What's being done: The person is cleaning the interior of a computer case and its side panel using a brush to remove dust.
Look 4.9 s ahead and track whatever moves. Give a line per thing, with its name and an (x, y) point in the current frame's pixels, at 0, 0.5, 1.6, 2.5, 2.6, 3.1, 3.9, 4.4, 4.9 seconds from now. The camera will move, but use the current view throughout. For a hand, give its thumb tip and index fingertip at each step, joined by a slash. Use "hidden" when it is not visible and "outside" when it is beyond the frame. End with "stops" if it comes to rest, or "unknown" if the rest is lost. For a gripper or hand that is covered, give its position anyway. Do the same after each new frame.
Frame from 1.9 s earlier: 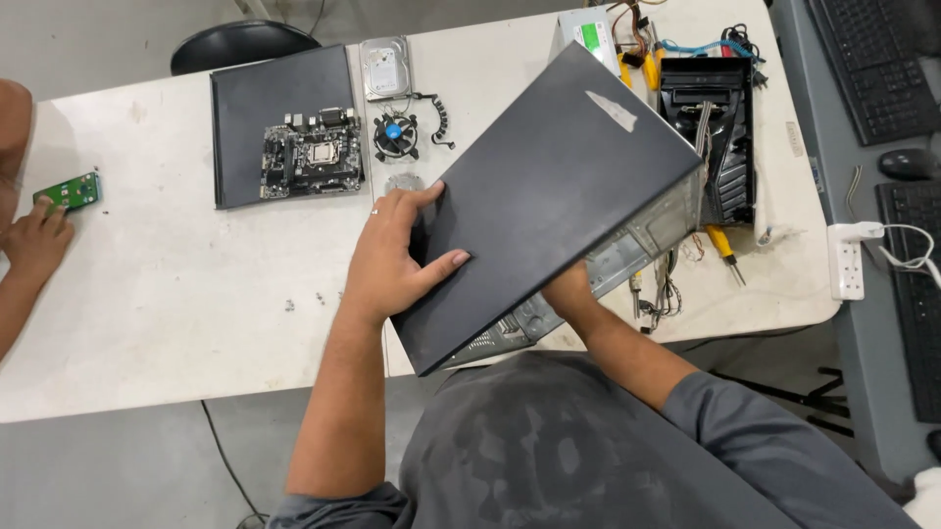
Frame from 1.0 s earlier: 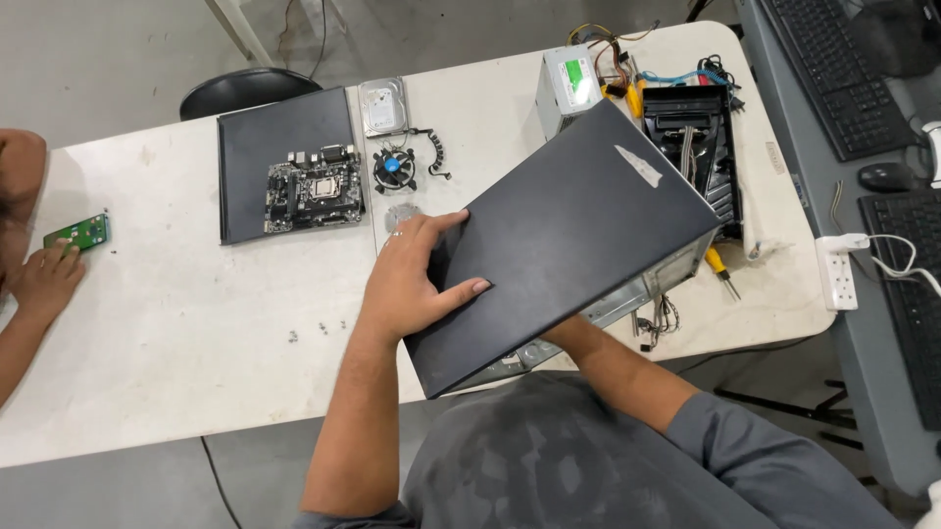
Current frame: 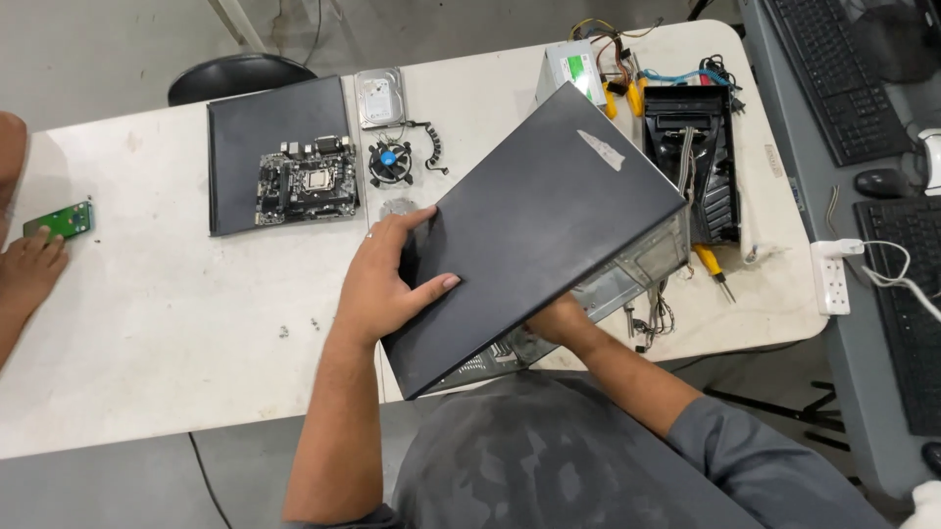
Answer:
black and grey metal computer case: (537, 244) (535, 266) (537, 243) (539, 237) (537, 233) (531, 231) (525, 235) (527, 228) (529, 216)
orange-handled paintbrush: hidden hidden (526, 317) (514, 336) (514, 318) (505, 311) (518, 295) (520, 305) (559, 317)
left hand: (460, 277)/(430, 210) (455, 297)/(428, 221) (454, 266)/(423, 202) (456, 259)/(419, 213) (451, 253)/(414, 206) (443, 246)/(410, 204) (439, 257)/(406, 210) (437, 249)/(403, 208) (453, 238)/(413, 208)
right hand: (550, 296)/(549, 294) (510, 302)/(515, 305) (531, 309)/(521, 310) (499, 328)/(494, 338) (515, 299)/(507, 312) (498, 298)/(496, 314) (513, 287)/(512, 294) (509, 298)/(513, 305) (542, 288)/(552, 324)

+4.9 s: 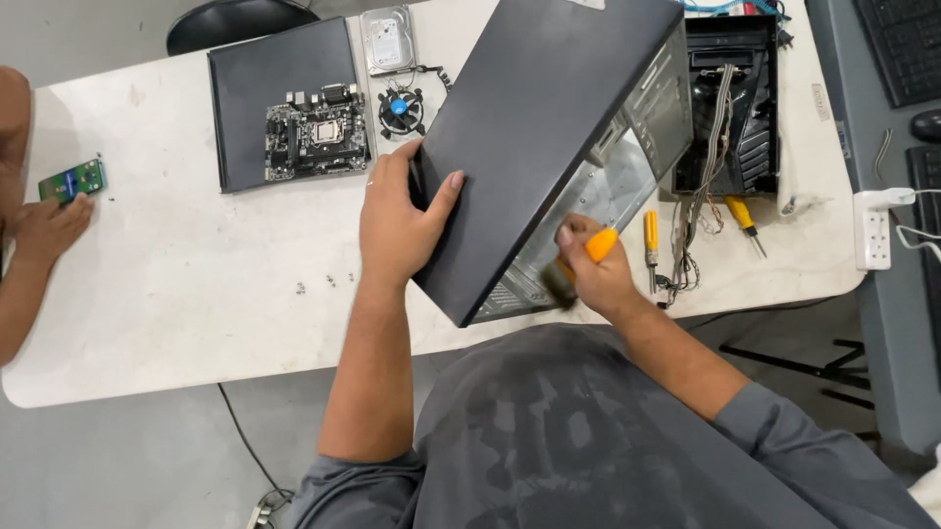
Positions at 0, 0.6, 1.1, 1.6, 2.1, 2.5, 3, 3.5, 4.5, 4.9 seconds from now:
black and grey metal computer case: (547, 154) (492, 128) (608, 130) stops
orange-handled paintbrush: (576, 264) (616, 295) (596, 336) (582, 319) (571, 327) (567, 332) (562, 317) (561, 326) (584, 295) (595, 295)
left hand: (465, 177)/(421, 146) (517, 161)/(490, 104) (607, 174)/(580, 107) (651, 218)/(632, 145) (612, 214)/(620, 159) (609, 210)/(612, 156) (607, 216)/(606, 159) (607, 215)/(602, 158) (529, 188)/(521, 125) (526, 186)/(525, 128)
right hand: (559, 234)/(569, 272) (595, 317)/(588, 287) (600, 351)/(578, 329) (577, 331)/(596, 335) (582, 338)/(566, 314) (571, 339)/(564, 328) (563, 328)/(580, 335) (559, 337)/(579, 350) (606, 289)/(608, 272) (550, 214)/(550, 214)

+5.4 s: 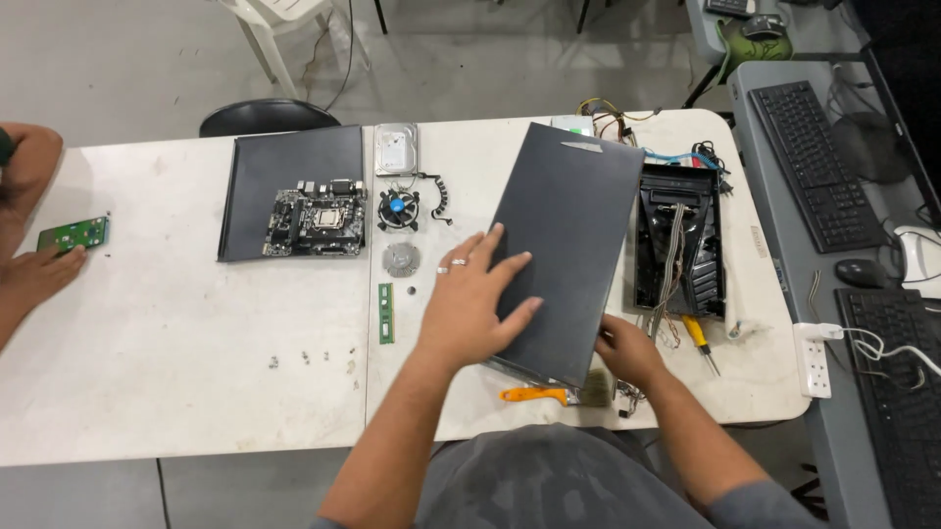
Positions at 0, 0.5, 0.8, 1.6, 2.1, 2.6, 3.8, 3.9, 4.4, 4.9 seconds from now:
black and grey metal computer case: (562, 253) (562, 253) (562, 253) (562, 253) (562, 253) (562, 253) (490, 238) (485, 235) (500, 287) (537, 315)
orange-handled paintbrush: (556, 394) (556, 394) (556, 394) (556, 394) (556, 394) (556, 394) (597, 383) (583, 364) (597, 346) (626, 340)
silver metal I/O shield plate: hidden (654, 388) (485, 362) (318, 338) (321, 293) stops
left hand: (536, 305)/(526, 259) (587, 382)/(597, 345) (511, 390)/(549, 375) (317, 336)/(319, 333) (442, 393)/(450, 387) (450, 381)/(442, 362) (439, 245)/(400, 233) (426, 236)/(396, 240) (364, 325)/(372, 308) (387, 323)/(403, 346)
right hand: (590, 332)/(584, 319) (672, 404)/(656, 428) (528, 414)/(534, 405) (528, 325)/(536, 331) (604, 320)/(588, 333) (577, 423)/(571, 393) (583, 351)/(582, 364) (565, 330)/(561, 341) (580, 342)/(586, 346) (622, 336)/(623, 319)

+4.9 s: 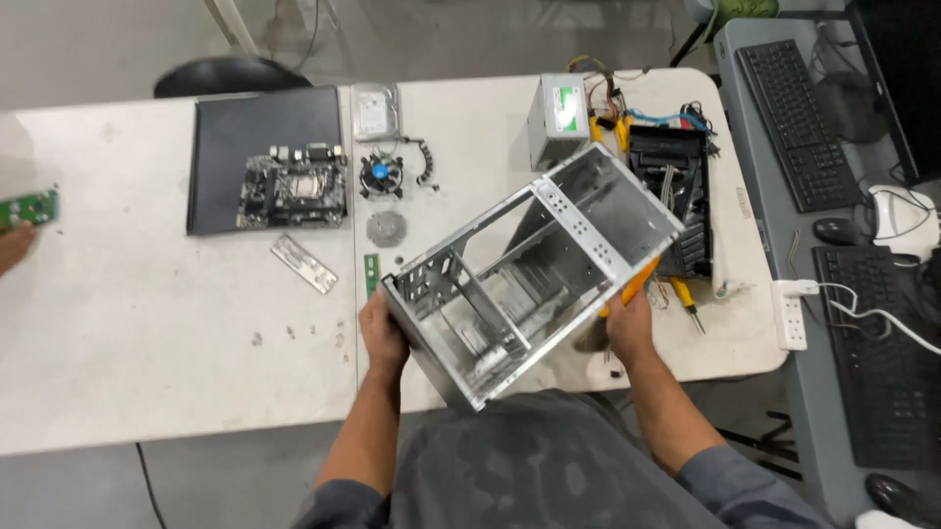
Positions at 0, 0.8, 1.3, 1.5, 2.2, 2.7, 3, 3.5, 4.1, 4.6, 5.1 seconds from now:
black and grey metal computer case: (529, 276) (522, 277) (515, 251) (508, 248) (532, 264) (516, 279) (518, 286) (537, 282) (529, 263) (520, 258) (524, 256)
orange-handled paintbrush: (617, 298) (682, 312) (551, 369) (524, 386) (428, 302) (488, 271) (472, 275) (613, 200) (502, 283) (503, 300) (494, 268)
left hand: (376, 288)/(394, 311) (391, 308)/(386, 287) (378, 265)/(373, 253) (370, 255)/(369, 244) (382, 298)/(388, 280) (390, 304)/(393, 283) (389, 315)/(392, 293) (388, 311)/(391, 294) (385, 290)/(393, 278) (375, 272)/(381, 265) (384, 276)/(389, 268)
right hand: (614, 294)/(615, 278) (727, 312)/(715, 318) (562, 371)/(552, 355) (551, 382)/(537, 382) (460, 322)/(425, 299) (529, 285)/(505, 268) (501, 285)/(483, 276) (708, 220)/(674, 191) (541, 302)/(511, 292) (537, 314)/(521, 307) (528, 276)/(510, 262)

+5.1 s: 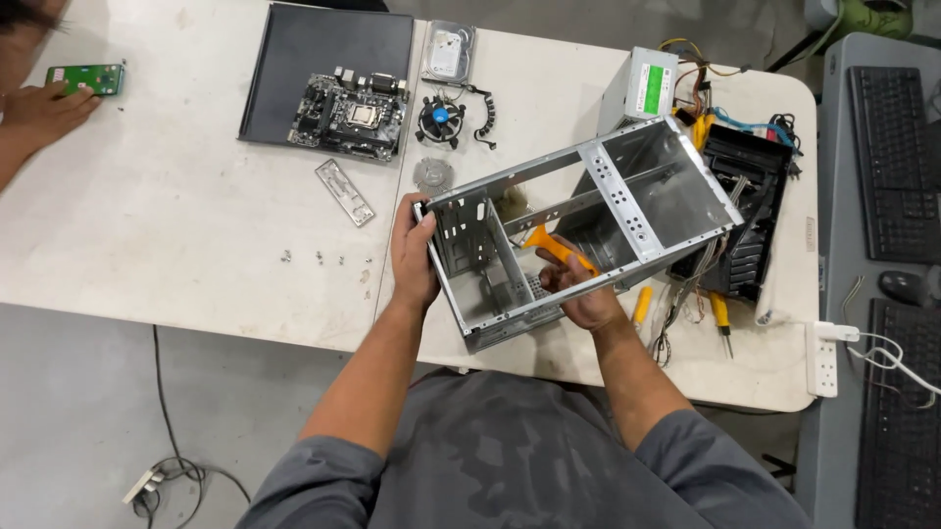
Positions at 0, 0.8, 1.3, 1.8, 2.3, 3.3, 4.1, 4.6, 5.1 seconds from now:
black and grey metal computer case: (573, 232) (565, 221) (562, 218) (573, 229) (578, 230) (581, 252) (574, 254) (566, 249) (565, 252)
orange-handled paintbrush: (538, 238) (489, 255) (501, 256) (650, 384) (553, 250) (706, 201) (702, 148) (668, 158) (667, 164)
left hand: (434, 215)/(440, 209) (428, 184)/(436, 183) (431, 180)/(432, 180) (442, 220)/(441, 209) (451, 223)/(450, 218) (448, 246)/(441, 231) stops
right hand: (570, 255)/(555, 236) (530, 290)/(519, 291) (535, 283)/(519, 288) (725, 361)/(680, 362) (561, 282)/(552, 261) (742, 119)/(739, 168) (735, 125)/(731, 137) (689, 139)/(690, 145) (674, 120)/(678, 148)

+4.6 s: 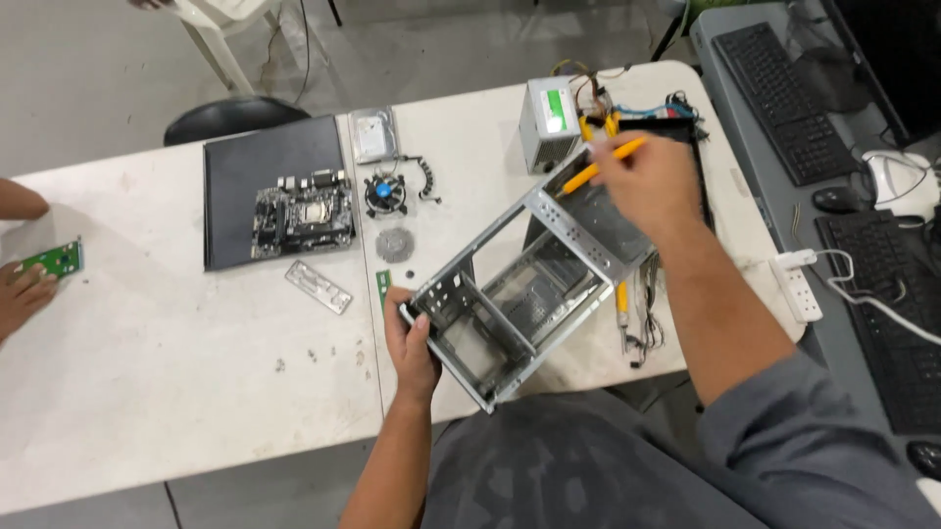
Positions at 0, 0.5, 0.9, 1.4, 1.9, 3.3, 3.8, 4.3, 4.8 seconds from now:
black and grey metal computer case: (529, 279) (529, 283) (531, 277) (514, 242) (513, 236) (504, 236) (505, 234) (498, 230) (506, 224)
orange-handled paintbrush: (585, 176) (587, 181) (584, 188) (623, 307) (572, 279) (538, 288) (587, 243) (574, 237) (568, 238)
left hand: (424, 311)/(419, 302) (425, 313)/(417, 303) (421, 313)/(417, 299) (406, 266)/(403, 260) (401, 260)/(398, 259) (394, 253)/(391, 252) (399, 249)/(396, 249) (391, 245)/(390, 248) (400, 248)/(397, 253)
right hand: (595, 156)/(600, 160) (577, 146)/(591, 164) (605, 163)/(602, 169) (651, 331)/(634, 321) (591, 289)/(586, 290) (556, 287)/(549, 278) (607, 244)/(590, 237) (584, 242)/(576, 225) (588, 241)/(580, 227)

